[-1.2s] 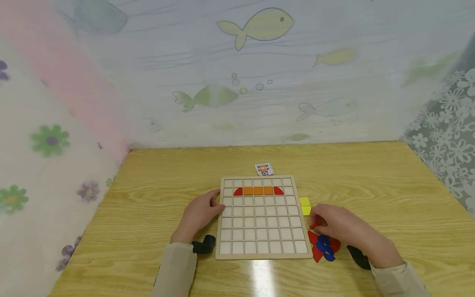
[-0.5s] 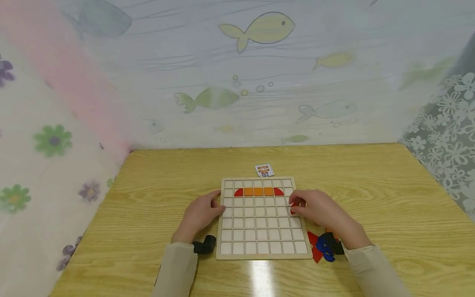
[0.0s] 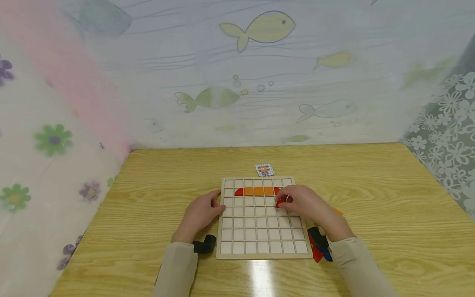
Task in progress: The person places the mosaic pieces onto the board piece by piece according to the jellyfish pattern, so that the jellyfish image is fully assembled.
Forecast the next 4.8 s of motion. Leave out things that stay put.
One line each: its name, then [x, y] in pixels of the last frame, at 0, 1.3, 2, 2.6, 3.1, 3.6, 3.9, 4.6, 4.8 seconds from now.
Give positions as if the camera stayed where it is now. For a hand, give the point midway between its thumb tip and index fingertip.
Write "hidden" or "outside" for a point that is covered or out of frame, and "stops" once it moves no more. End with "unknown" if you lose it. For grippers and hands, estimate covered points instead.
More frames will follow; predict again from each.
red quarter-circle tile: [281, 202] [278, 202] [249, 207] [239, 209] stops
right hand: [275, 206] [272, 206] [243, 206] [234, 208] [237, 207] [240, 203] [251, 204] [293, 200] [298, 200]

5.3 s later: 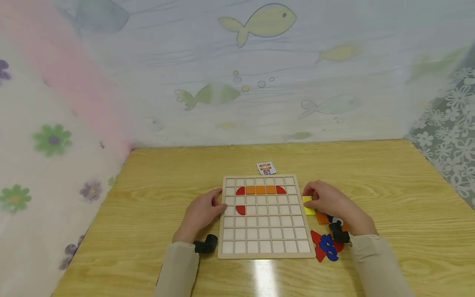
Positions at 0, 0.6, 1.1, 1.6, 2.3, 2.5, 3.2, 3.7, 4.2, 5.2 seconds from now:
yellow square tile: [307, 200] [302, 192] [273, 195] [258, 197] [240, 199] [240, 200] [240, 200] [243, 209] stops
left hand: [223, 197] [222, 197] [222, 197] [222, 197] [222, 197] [222, 197] [222, 197] [225, 207] stops
right hand: [302, 201] [294, 192] [268, 192] [255, 194] [240, 195] [239, 197] [238, 197] [258, 207] [289, 203] [323, 211]

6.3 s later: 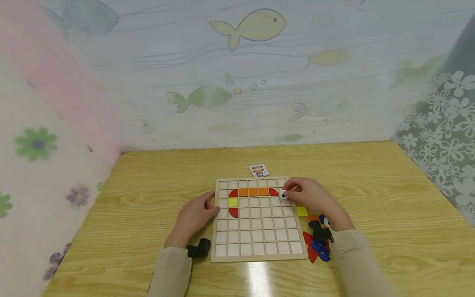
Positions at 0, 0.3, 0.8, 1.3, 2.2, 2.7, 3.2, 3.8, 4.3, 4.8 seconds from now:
round white eye tile: [284, 195] [270, 194] [248, 197] [243, 203] stops
right hand: [281, 193] [267, 192] [247, 195] [241, 199] [243, 194] [258, 198] [280, 203] [304, 206] [320, 219] [320, 219]

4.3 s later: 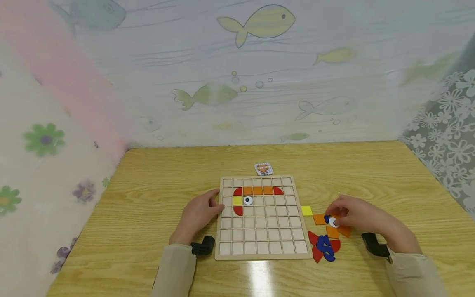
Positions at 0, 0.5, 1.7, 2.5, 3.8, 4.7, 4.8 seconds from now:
round white eye tile: [333, 222] [333, 221] [330, 216] [295, 199] [269, 200] stops
right hand: [326, 219] [325, 219] [324, 215] [292, 196] [268, 197] stops

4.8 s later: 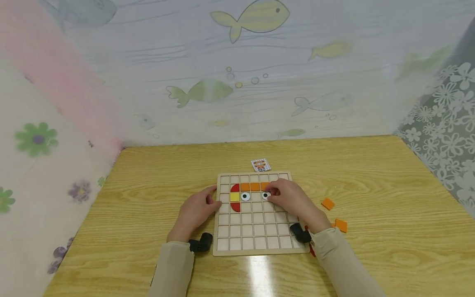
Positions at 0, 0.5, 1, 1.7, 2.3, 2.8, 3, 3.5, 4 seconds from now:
yellow square tile: [303, 206] [303, 206] [303, 206] [303, 205] [303, 201] [287, 196] [282, 194] [278, 195] [277, 195]
right hand: [263, 195] [283, 189] [300, 193] [299, 206] [299, 199] [283, 193] [279, 191] [276, 193] [275, 193]

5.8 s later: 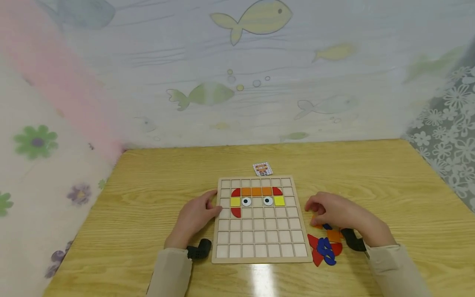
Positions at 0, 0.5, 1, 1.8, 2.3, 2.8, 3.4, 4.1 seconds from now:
orange square tile: [316, 221] [316, 218] [314, 214] [303, 201] [295, 197] [274, 189] [255, 198] [244, 212]
right hand: [305, 216] [308, 217] [308, 215] [295, 204] [287, 195] [271, 188] [253, 198] [244, 208]

